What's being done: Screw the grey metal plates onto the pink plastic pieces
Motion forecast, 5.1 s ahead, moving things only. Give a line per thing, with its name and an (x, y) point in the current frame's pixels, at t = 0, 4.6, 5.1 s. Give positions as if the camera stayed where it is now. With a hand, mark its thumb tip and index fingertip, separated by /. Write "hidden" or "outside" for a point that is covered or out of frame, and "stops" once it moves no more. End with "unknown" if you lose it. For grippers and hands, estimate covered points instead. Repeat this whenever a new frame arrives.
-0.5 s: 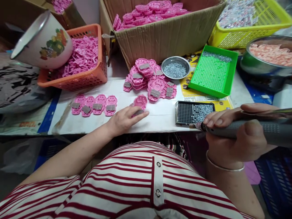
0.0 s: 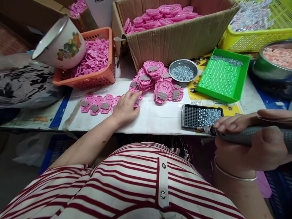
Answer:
grey electric screwdriver: (258, 136) hidden (226, 140)
pink plastic piece with grey plate: (106, 104) (131, 106) (145, 111)
pink plastic piece with grey plate: (96, 106) (117, 106) (131, 111)
pink plastic piece with grey plate: (87, 103) (103, 105) (118, 109)
left hand: (137, 104)/(141, 90) (137, 119)/(141, 105) (150, 128)/(154, 108)

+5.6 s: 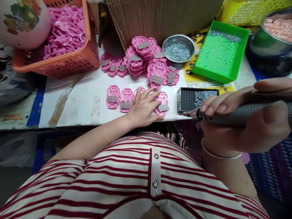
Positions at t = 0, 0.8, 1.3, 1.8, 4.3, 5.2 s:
grey electric screwdriver: (249, 115) (248, 112) (247, 112) (249, 112) (252, 94) (279, 82)
pink plastic piece with grey plate: (162, 103) (164, 106) (163, 105) (162, 105) (167, 109) (169, 108)
left hand: (163, 117)/(161, 104) (165, 108)/(166, 106) (162, 108)/(163, 105) (159, 108)/(163, 105) (166, 111)/(168, 110) (170, 118)/(169, 109)
right hand: (268, 101)/(253, 84) (274, 95)/(256, 85) (261, 104)/(253, 86) (250, 102)/(254, 87) (235, 81)/(234, 64) (249, 76)/(253, 65)

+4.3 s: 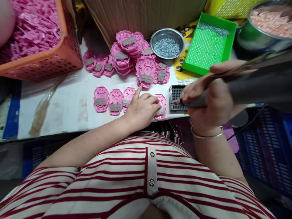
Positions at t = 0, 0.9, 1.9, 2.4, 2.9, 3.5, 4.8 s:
grey electric screwdriver: (240, 91) (266, 76) (230, 101) (227, 99) (230, 104) (227, 108) hidden
left hand: (159, 109)/(160, 108) (163, 115)/(161, 106) (163, 114)/(160, 105) (163, 114)/(162, 105) (166, 114)/(166, 106) (167, 114)/(164, 114) (163, 115)/(162, 106)
right hand: (222, 77)/(221, 59) (237, 70)/(241, 58) (197, 107)/(203, 86) (192, 103)/(198, 84) (211, 99)/(205, 92) (221, 103)/(217, 86) unknown

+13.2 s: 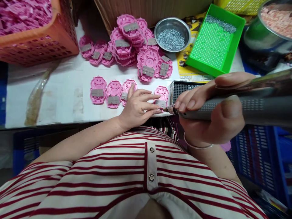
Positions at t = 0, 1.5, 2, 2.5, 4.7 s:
grey electric screwdriver: (237, 106) (227, 95) (229, 92) (230, 88) (228, 75)
right hand: (222, 103)/(220, 97) (182, 92)/(187, 74) unknown

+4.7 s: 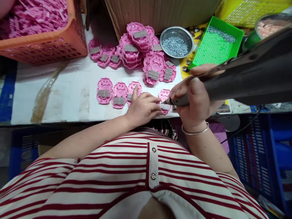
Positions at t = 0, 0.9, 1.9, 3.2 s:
grey electric screwdriver: (228, 84) (245, 111) (255, 118) (247, 106)
pink plastic piece with grey plate: (165, 102) (167, 104) (120, 27) (117, 68)
pink plastic piece with grey plate: (133, 94) (133, 94) (133, 94) (161, 103)
left hand: (162, 111)/(160, 111) (164, 114)/(159, 112) (136, 39)/(121, 20) (162, 108)/(161, 104)
right hand: (185, 81)/(183, 69) (221, 110)/(194, 99) (262, 110)/(267, 91) (233, 91)/(228, 84)

